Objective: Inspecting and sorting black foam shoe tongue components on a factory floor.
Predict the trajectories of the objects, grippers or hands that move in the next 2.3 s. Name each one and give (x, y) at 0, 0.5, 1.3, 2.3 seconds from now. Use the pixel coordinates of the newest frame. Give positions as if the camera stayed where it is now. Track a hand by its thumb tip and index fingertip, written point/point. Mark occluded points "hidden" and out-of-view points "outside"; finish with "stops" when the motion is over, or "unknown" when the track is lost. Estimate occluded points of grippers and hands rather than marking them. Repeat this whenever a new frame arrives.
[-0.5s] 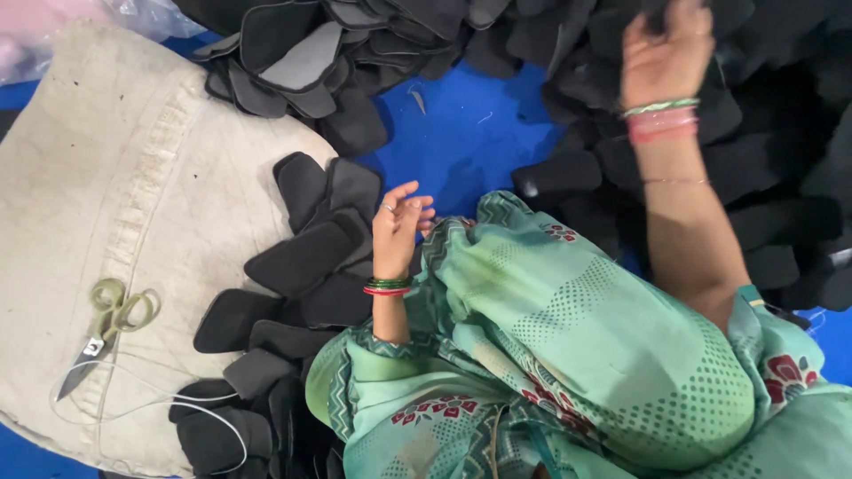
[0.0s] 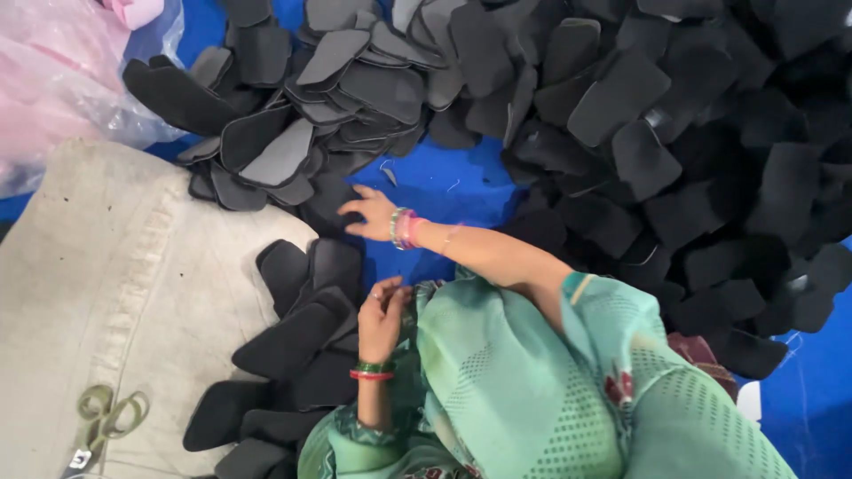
black foam shoe tongue piece: (330, 208) (397, 198) (411, 260) (406, 255)
left hand: (399, 292)/(400, 282) (383, 273)/(387, 264) (400, 287)/(403, 277) (393, 268)/(394, 261)
right hand: (348, 225)/(342, 209) (429, 200)/(419, 185) (428, 254)/(411, 255) (418, 264)/(403, 247)

